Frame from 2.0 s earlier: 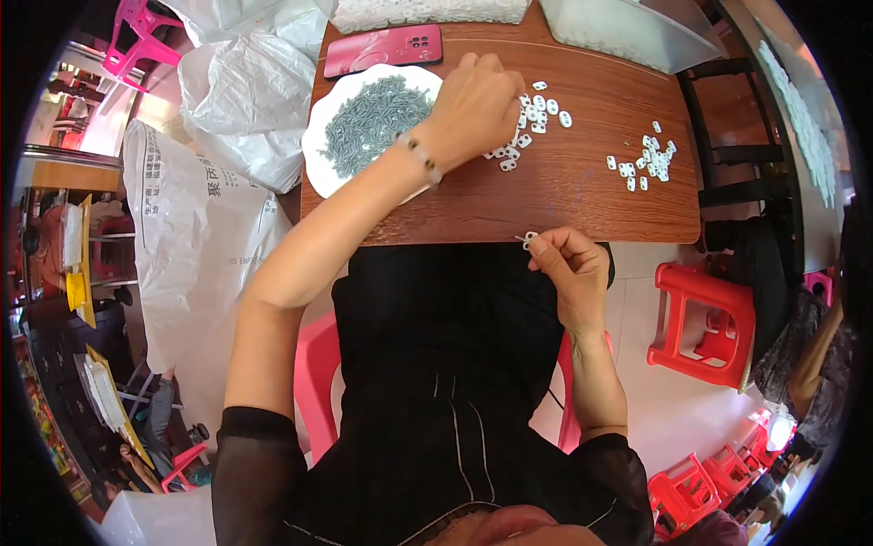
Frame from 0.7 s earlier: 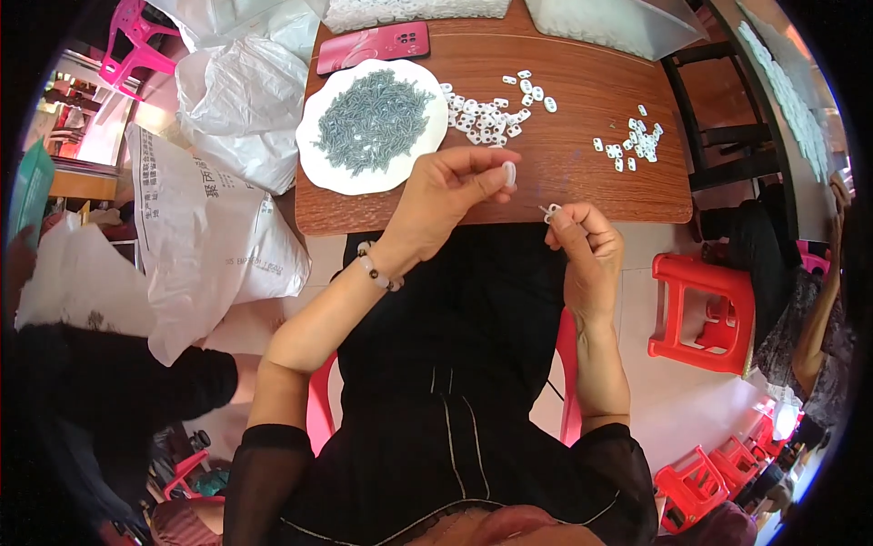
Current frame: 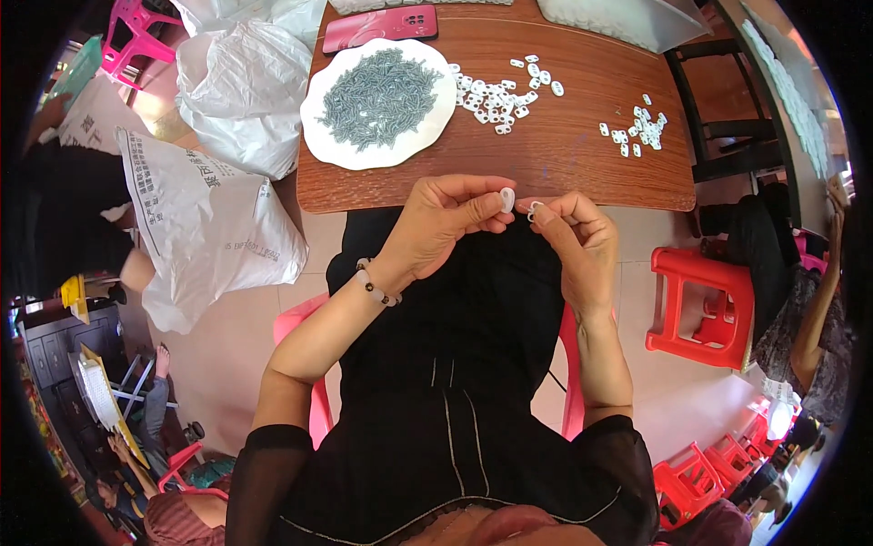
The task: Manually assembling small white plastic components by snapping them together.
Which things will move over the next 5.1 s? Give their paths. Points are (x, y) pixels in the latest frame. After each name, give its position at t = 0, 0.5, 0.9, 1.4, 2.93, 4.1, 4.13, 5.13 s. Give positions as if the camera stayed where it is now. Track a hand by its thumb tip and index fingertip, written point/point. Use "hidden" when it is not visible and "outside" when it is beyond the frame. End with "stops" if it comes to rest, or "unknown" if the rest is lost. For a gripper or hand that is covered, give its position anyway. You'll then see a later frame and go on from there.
small white plastic insert: (533, 210) (534, 208) (533, 207) (529, 215) (523, 220) (529, 239) (529, 239) (526, 248)
white oval plastic shell: (507, 199) (510, 197) (501, 203) (505, 208) (504, 214) (517, 238) (517, 238) (519, 247)
left hand: (494, 199)/(508, 184) (505, 200)/(514, 198) (495, 195)/(505, 189) (492, 203)/(505, 197) (492, 208)/(501, 205) (506, 227)/(515, 231) (506, 227)/(515, 232) (509, 245)/(515, 251)
right hand: (542, 210)/(539, 216) (541, 208)/(536, 212) (539, 209)/(535, 213) (534, 215)/(534, 220) (526, 218)/(528, 224) (522, 259)/(507, 214) (523, 259)/(507, 215) (512, 277)/(500, 225)

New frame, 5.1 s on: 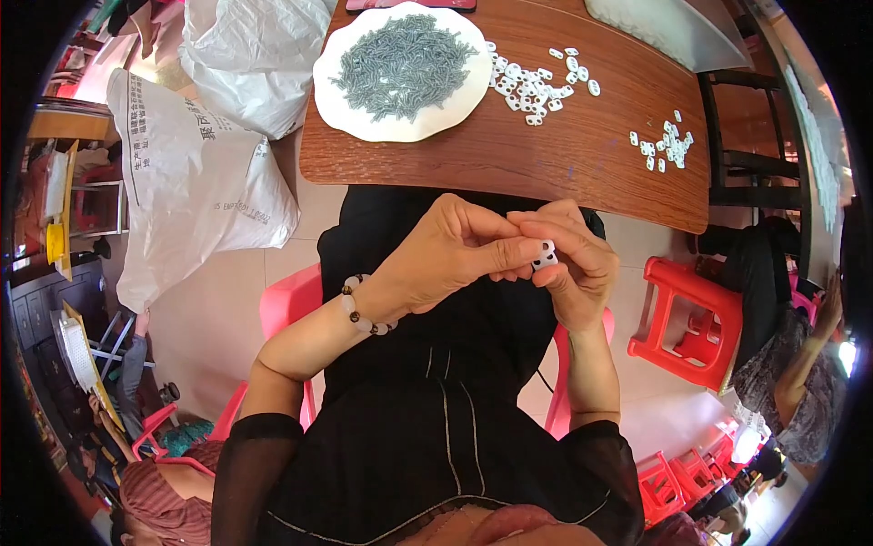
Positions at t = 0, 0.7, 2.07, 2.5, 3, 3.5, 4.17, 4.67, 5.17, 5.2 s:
small white plastic insert: (550, 255) (596, 221) (591, 205) (584, 206) (584, 207) (715, 6) hidden hidden hidden hidden
white oval plastic shell: (543, 254) (589, 220) (587, 205) (580, 205) (581, 206) (715, 6) hidden hidden hidden hidden
left hand: (533, 250)/(537, 256) (583, 219)/(583, 231) (577, 203)/(587, 216) (568, 201)/(576, 221) (569, 208)/(580, 219) (511, 204)/(524, 218) (490, 214)/(503, 230) (497, 224)/(510, 235) unknown
right hand: (533, 285)/(525, 226) (590, 243)/(573, 194) (605, 222)/(572, 176) (589, 220)/(565, 178) (578, 214)/(563, 190) outside/(703, 7) (628, 56)/(630, 52) (566, 115)/(565, 102) stops

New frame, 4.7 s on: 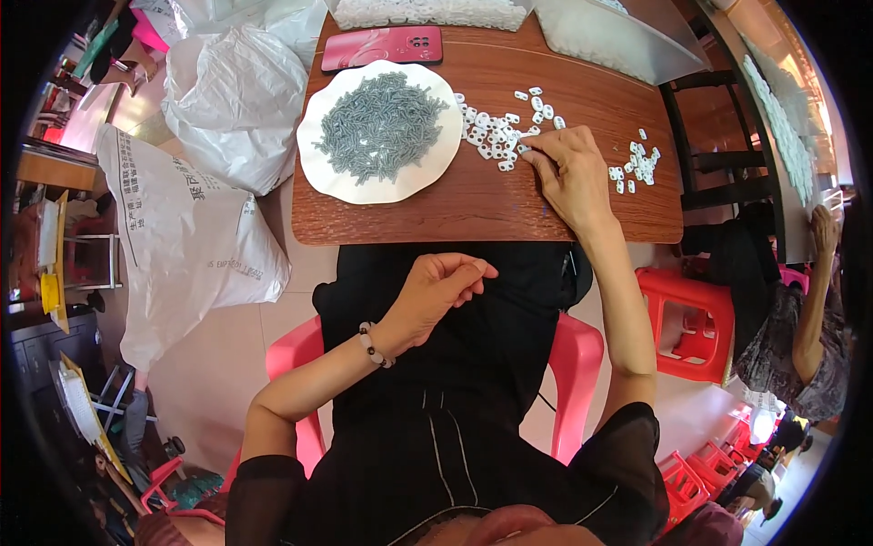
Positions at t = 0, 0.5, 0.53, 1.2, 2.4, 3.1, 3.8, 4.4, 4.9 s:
small white plastic insert: (522, 147) (520, 148) (520, 148) (505, 204) hidden (510, 231) (508, 203) (436, 163) (418, 148)
small metal spring: hidden hidden hidden hidden hidden hidden (387, 129) (432, 159) (415, 144)
right hand: (535, 154)/(532, 142) (530, 155)/(531, 145) (530, 154)/(531, 146) (520, 204)/(520, 198) (511, 253)/(514, 243) (517, 234)/(520, 227) (514, 207)/(513, 203) (451, 156)/(437, 163) (425, 151)/(425, 156)

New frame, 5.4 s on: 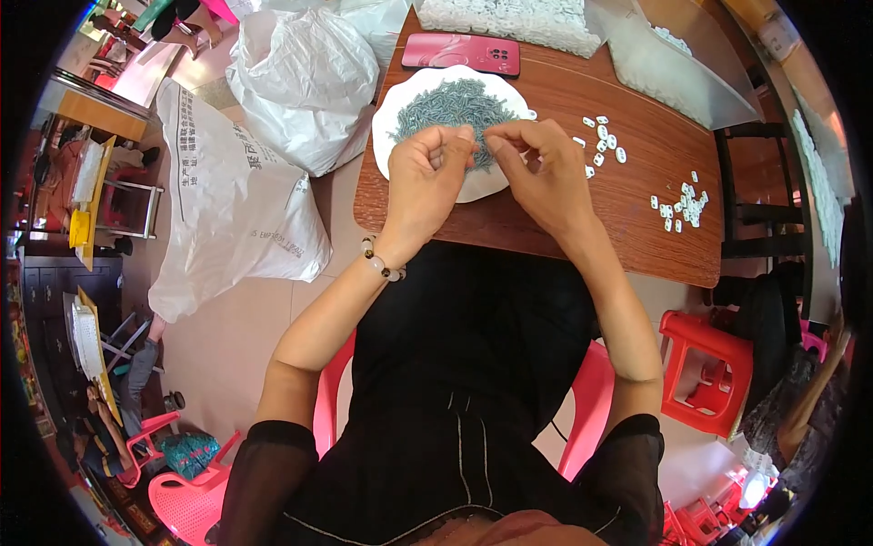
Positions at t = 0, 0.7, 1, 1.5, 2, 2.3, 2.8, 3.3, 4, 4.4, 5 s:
small white plastic insert: (522, 177) (557, 208) (574, 223) (570, 235) (569, 245) (574, 244) (569, 249) (562, 250) (559, 255) (565, 249) (564, 250)
small metal spring: (516, 174) (550, 205) (566, 221) (565, 237) (564, 244) (554, 240) (560, 248) (556, 251) (555, 253) (559, 244) (558, 245)
left hand: (469, 132)/(476, 154) (551, 195)/(551, 206) (557, 216)/(559, 221) (558, 230)/(563, 231) (560, 238)/(562, 243) (547, 238)/(549, 240) (554, 248)/(553, 251) (552, 250)/(550, 253) (554, 252)/(549, 255) (556, 242)/(556, 250) (553, 242)/(553, 248)
right hand: (498, 147)/(496, 139) (566, 208)/(571, 203) (572, 229)/(579, 219) (576, 244)/(572, 236) (576, 250)/(574, 251) (581, 246)/(576, 251) (574, 254)/(573, 258) (567, 255)/(569, 257) (564, 258)/(563, 261) (571, 251)/(568, 255) (570, 252)/(566, 256)

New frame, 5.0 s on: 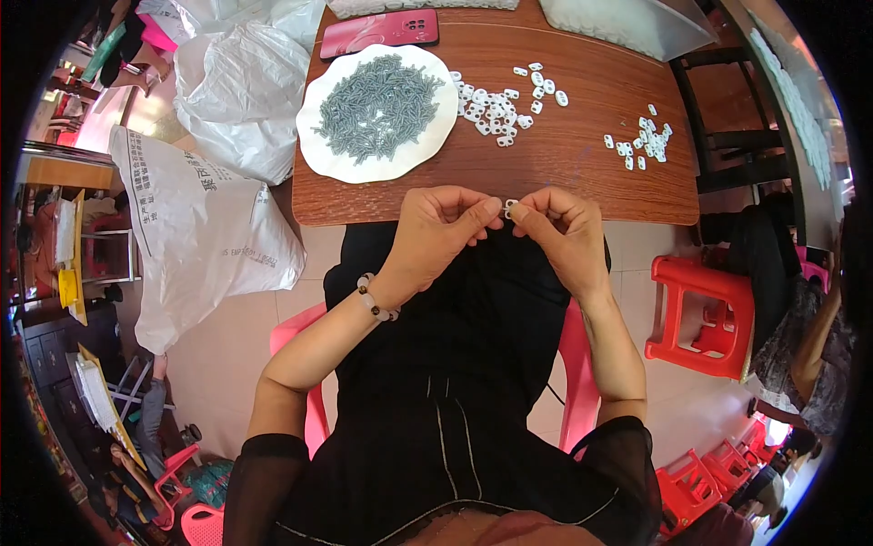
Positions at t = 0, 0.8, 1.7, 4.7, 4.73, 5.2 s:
small white plastic insert: (510, 209) (509, 209) (532, 198) (559, 184) (559, 185) (533, 218)
small metal spring: (502, 205) (500, 207) (520, 195) (547, 180) (547, 181) (521, 216)
white oval plastic shell: hidden (524, 122) (529, 124) (526, 183) (525, 182) (494, 210)
left hand: (494, 202)/(499, 209) (495, 204)/(499, 211) (521, 127)/(523, 119) (521, 186)/(519, 174) (521, 188)/(518, 175) (481, 206)/(494, 199)
right hand: (517, 210)/(515, 215) (515, 211)/(512, 216) (536, 199)/(535, 206) (563, 189)/(558, 193) (563, 190)/(558, 193) (540, 219)/(539, 225)

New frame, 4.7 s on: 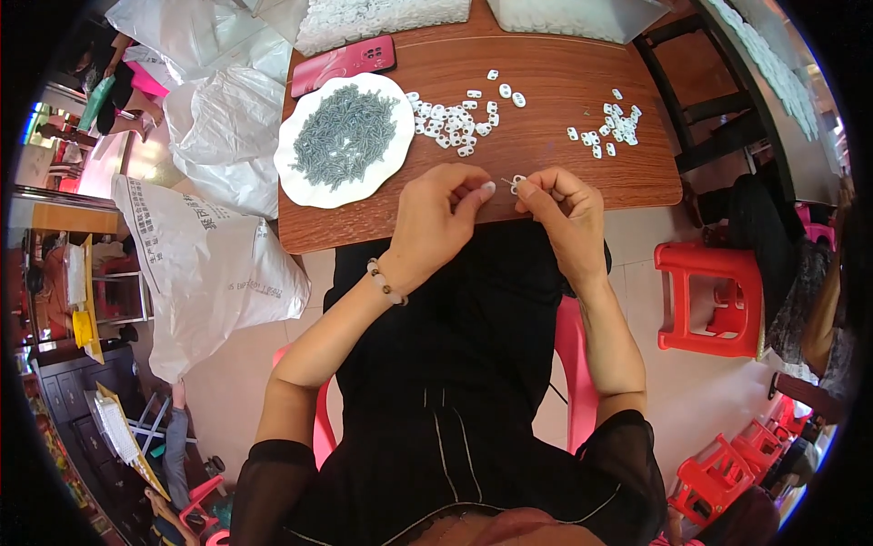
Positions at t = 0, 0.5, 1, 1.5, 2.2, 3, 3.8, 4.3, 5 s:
small white plastic insert: (518, 184) (492, 220) (484, 227) (486, 227) (480, 228) (483, 239) (479, 244) (483, 246) (486, 248)
small metal spring: (506, 182) (480, 220) (474, 226) (475, 227) hidden hidden hidden hidden hidden
white oval plastic shell: (488, 187) (457, 218) (461, 223) (463, 223) (467, 228) (472, 238) (470, 244) (474, 247) (478, 250)
left hand: (486, 193)/(482, 181) (444, 216)/(460, 207) (449, 220)/(463, 214) (451, 221)/(465, 214) (457, 225)/(470, 218) (457, 230)/(471, 232) (457, 237)/(473, 254) (461, 240)/(476, 260) (460, 246)/(486, 251)
right hand: (523, 188)/(519, 192) (500, 220)/(500, 226) (489, 229)/(494, 235) (489, 228)/(496, 234) (484, 230)/(488, 234) (480, 244)/(477, 204) (474, 266)/(461, 227) (472, 272)/(458, 218) (471, 278)/(459, 236)

